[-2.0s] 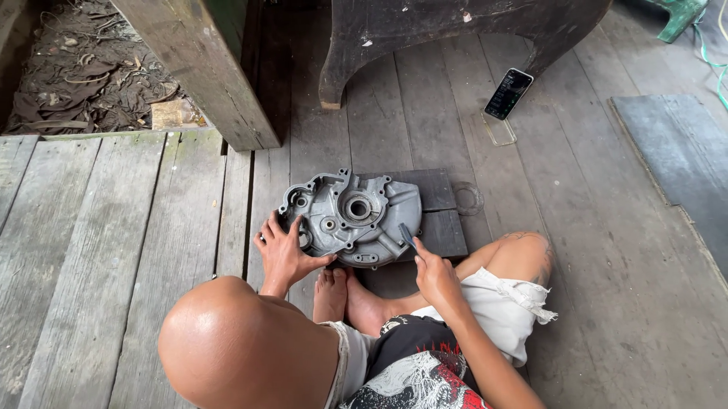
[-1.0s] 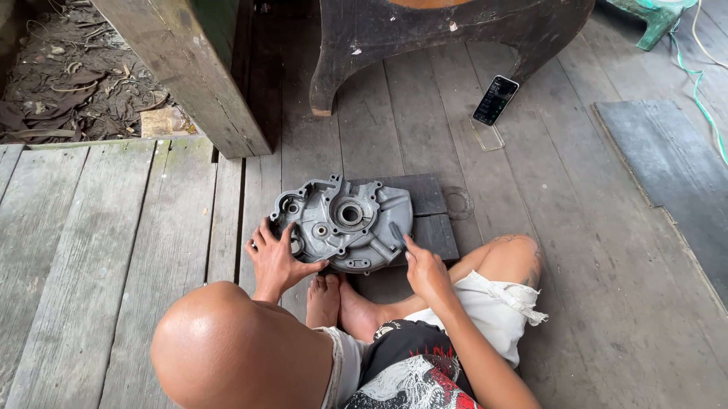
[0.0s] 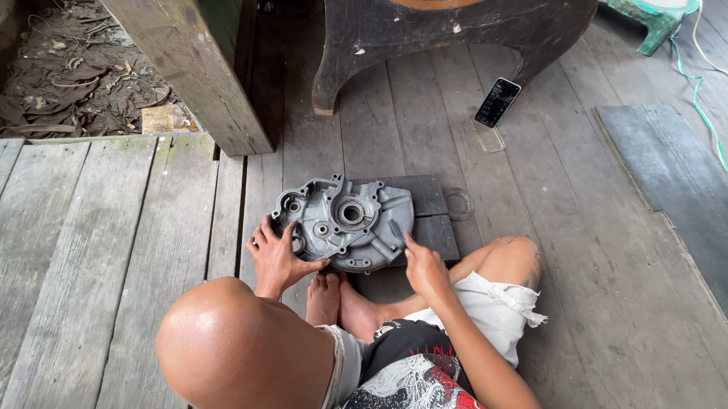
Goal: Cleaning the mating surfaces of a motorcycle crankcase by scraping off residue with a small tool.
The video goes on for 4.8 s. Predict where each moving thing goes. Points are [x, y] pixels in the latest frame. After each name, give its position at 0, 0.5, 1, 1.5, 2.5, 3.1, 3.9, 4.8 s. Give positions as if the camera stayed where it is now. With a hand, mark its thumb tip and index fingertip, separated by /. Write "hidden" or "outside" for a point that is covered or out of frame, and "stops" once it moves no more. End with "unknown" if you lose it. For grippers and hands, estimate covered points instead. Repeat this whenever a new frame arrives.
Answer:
left hand: [330, 265]/[294, 223] [330, 266]/[295, 225] [330, 265]/[295, 225] [330, 265]/[296, 224] [329, 265]/[296, 225] [311, 281]/[282, 217] [322, 279]/[289, 212] [317, 275]/[292, 215]

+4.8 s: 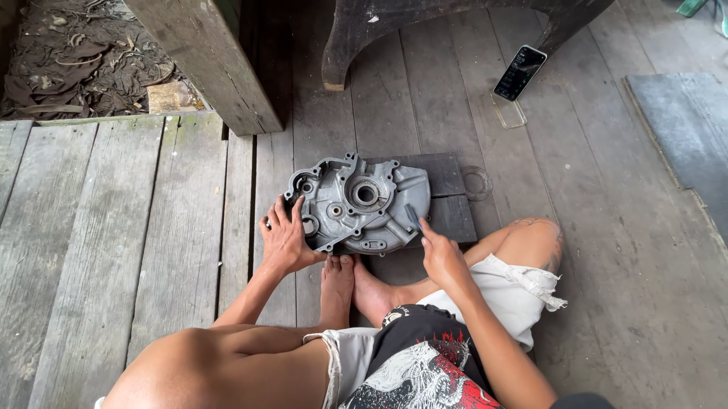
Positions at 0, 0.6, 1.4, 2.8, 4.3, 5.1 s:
small dark scraping brush: [414, 218] [413, 208] [408, 217] [410, 205] [415, 217] [407, 196]
right hand: [426, 239]/[420, 219] [425, 229]/[419, 210] [420, 237]/[414, 219] [422, 227]/[415, 208] [427, 240]/[420, 220] [419, 218]/[415, 201]

